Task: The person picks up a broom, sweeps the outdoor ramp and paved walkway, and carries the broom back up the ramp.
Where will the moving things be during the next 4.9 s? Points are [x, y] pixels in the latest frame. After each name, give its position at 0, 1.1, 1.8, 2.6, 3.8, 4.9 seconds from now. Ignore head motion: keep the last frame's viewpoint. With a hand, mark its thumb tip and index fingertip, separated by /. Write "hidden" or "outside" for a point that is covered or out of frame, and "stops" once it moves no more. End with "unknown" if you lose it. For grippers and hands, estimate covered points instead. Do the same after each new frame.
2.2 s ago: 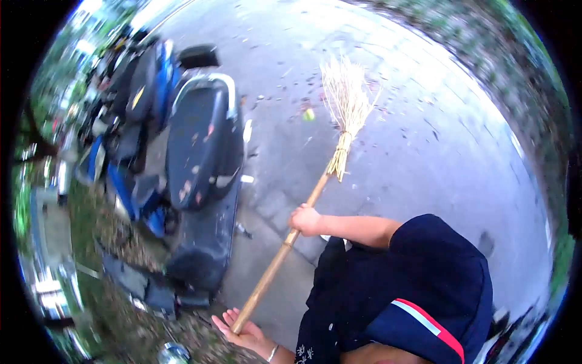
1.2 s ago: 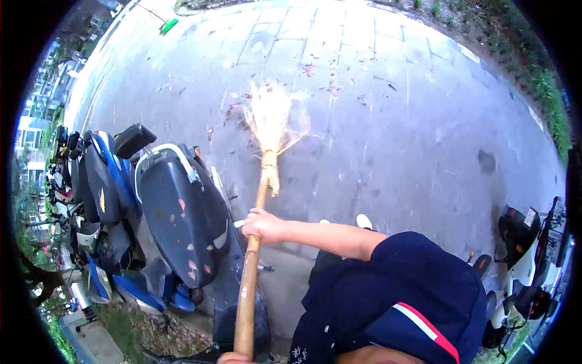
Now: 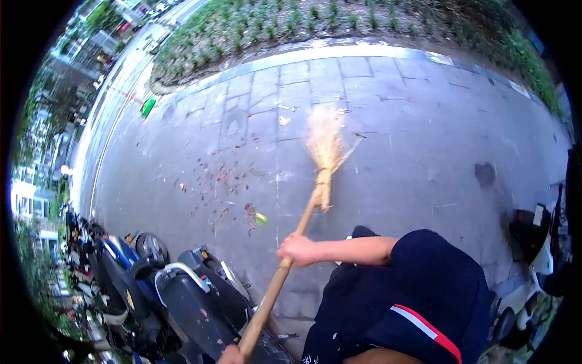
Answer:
straw broom with bamboo handle: [305, 218] hidden [325, 80] [239, 61] [174, 90] [217, 57]

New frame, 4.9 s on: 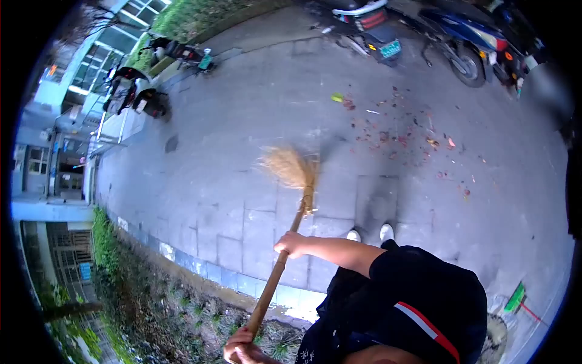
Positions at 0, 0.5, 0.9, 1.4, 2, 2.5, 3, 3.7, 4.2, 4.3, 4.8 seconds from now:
straw broom with bamboo handle: [296, 222] [420, 198] [306, 129] [388, 128] [388, 66] [488, 97] [504, 109] [523, 126] [529, 91] [531, 93] [529, 68]
left hand: [237, 345]/[244, 344] [273, 267]/[275, 270] [249, 228]/[250, 231] [300, 110]/[301, 113] [351, 61]/[355, 70] [424, 23]/[423, 28] unknown
right hand: [289, 252]/[286, 251] [385, 219]/[385, 214] [298, 171]/[294, 169] [397, 153]/[395, 148] [365, 103]/[361, 100] [459, 107]/[457, 102] unknown

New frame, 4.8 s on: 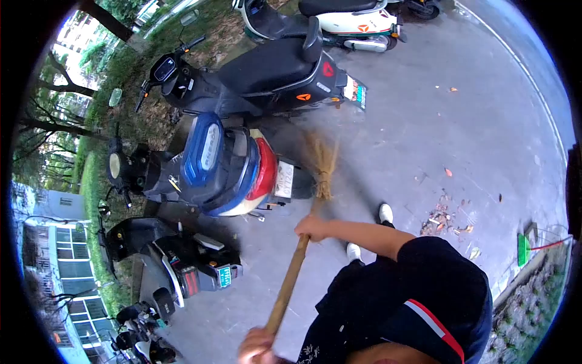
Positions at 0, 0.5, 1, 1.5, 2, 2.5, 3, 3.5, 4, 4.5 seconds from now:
straw broom with bamboo handle: [315, 209] [385, 180] [422, 208] [341, 293] [426, 213] [373, 218] [426, 171] [441, 262] [501, 187] [506, 227]
left hand: [271, 347]/[268, 345] [308, 195]/[309, 199] [312, 86]/[321, 85] [347, 272]/[347, 271] [320, 184]/[318, 176] [334, 94]/[330, 96] [297, 69]/[298, 74] [457, 236]/[457, 233] [506, 200]/[500, 198] [516, 198]/[516, 198]
right hand: [311, 236]/[306, 236] [382, 194]/[380, 191] [387, 193]/[389, 189] [336, 282]/[339, 284] [386, 189]/[389, 186] [344, 197]/[348, 191] [384, 161]/[386, 155] [421, 262]/[424, 264] [456, 184]/[459, 179] [486, 229]/[489, 229]

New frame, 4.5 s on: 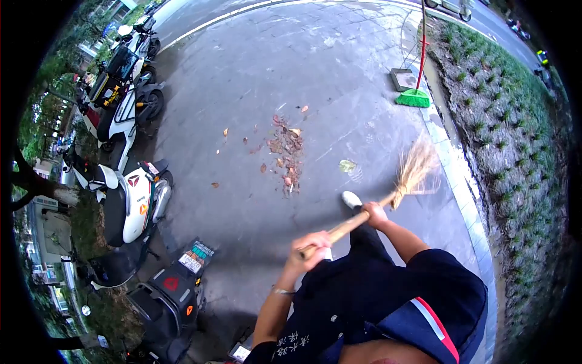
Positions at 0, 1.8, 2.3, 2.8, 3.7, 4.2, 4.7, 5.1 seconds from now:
straw broom with bamboo handle: [361, 217] hidden [375, 175] [320, 197] [217, 236] [193, 158] [140, 159] [138, 144]

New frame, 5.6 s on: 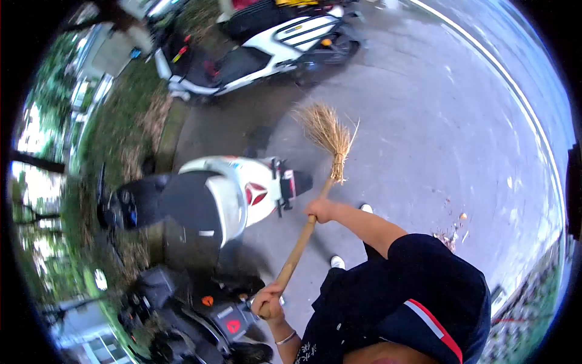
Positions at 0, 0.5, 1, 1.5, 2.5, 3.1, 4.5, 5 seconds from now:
straw broom with bamboo handle: [325, 192] [421, 180] [423, 77] [446, 70] [517, 103] [548, 134] hidden [532, 133]
left hand: [278, 294]/[274, 297] [304, 155]/[298, 161] [392, 82]/[386, 78] [410, 8]/[407, 9] [502, 43]/[507, 46] [545, 82]/[545, 84] unknown
right hand: [316, 218]/[312, 216] [380, 194]/[375, 186] [395, 103]/[392, 99] [434, 96]/[432, 93] [493, 99]/[494, 97] [529, 121]/[531, 119] unknown

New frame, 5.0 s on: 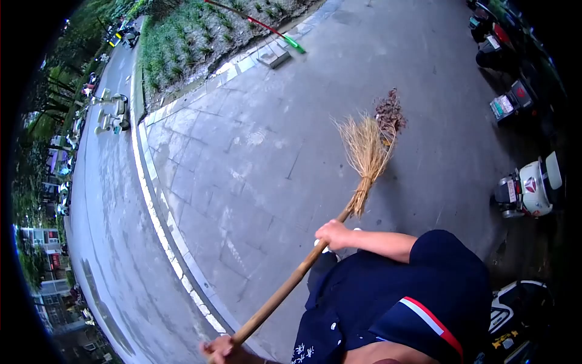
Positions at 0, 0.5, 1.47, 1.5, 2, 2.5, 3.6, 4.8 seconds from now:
straw broom with bamboo handle: [341, 218] [279, 129] [322, 20] [327, 21] [336, 31] [280, 26] [330, 6] [402, 11]
left hand: [214, 354]/[204, 343] [203, 251]/[197, 253] [241, 8]/[234, 7] [256, 8]/[254, 8] outside outside outside outside
right hand: [328, 243]/[322, 240] [272, 164]/[267, 161] [304, 44]/[302, 42] [310, 44]/[308, 41] [322, 51]/[322, 48] [265, 43]/[266, 41] [339, 38]/[341, 37] [398, 12]/[399, 12]

